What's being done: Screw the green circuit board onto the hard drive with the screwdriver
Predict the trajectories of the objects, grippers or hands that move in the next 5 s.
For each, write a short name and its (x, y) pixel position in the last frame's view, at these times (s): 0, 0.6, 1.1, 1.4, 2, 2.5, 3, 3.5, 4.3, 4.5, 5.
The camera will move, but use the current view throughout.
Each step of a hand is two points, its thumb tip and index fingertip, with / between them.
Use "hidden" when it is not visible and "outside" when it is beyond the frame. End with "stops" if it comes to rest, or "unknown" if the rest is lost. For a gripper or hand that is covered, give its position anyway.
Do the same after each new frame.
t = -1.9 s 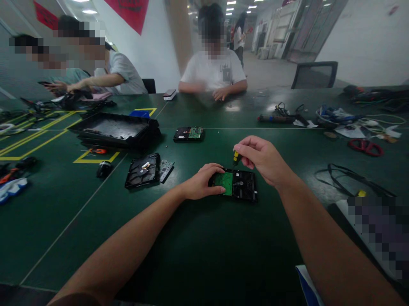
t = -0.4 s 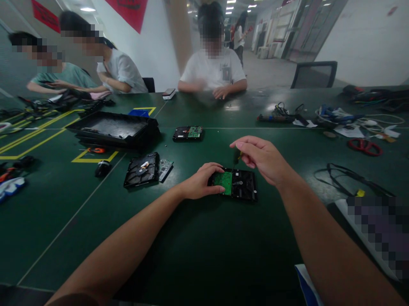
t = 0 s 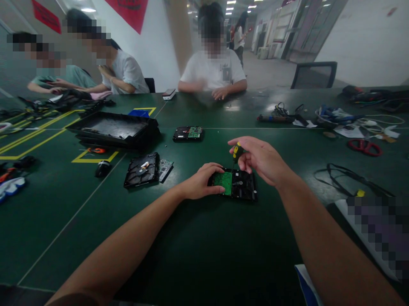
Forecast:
right hand: (238, 141)/(230, 145) (235, 145)/(229, 151) (234, 147)/(234, 150) (236, 145)/(229, 149) (235, 147)/(237, 150) (238, 143)/(231, 148) (235, 147)/(237, 150) (237, 144)/(231, 146) (235, 145)/(229, 149) (234, 146)/(230, 147) (237, 141)/(233, 146)

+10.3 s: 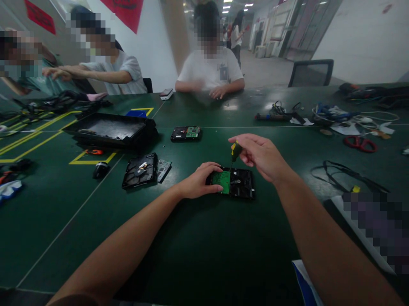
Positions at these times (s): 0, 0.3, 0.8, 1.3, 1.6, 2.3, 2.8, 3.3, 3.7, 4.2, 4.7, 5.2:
right hand: (237, 139)/(230, 142) (234, 141)/(234, 146) (234, 140)/(233, 146) (237, 139)/(233, 143) (234, 143)/(236, 147) (236, 142)/(235, 148) (235, 143)/(235, 149) (237, 142)/(239, 147) (238, 140)/(238, 144) (235, 142)/(236, 146) (233, 143)/(233, 148) (234, 141)/(228, 148)

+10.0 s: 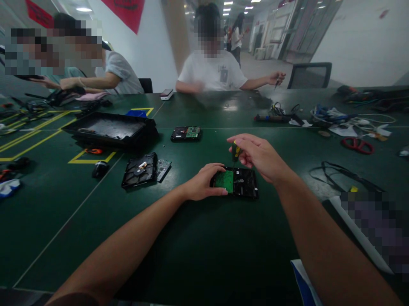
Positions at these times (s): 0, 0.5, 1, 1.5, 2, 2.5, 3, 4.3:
right hand: (234, 140)/(228, 143) (231, 143)/(227, 146) (235, 140)/(236, 145) (235, 140)/(228, 147) (237, 139)/(239, 144) (236, 139)/(233, 142) (238, 138)/(234, 142) (237, 137)/(234, 146)

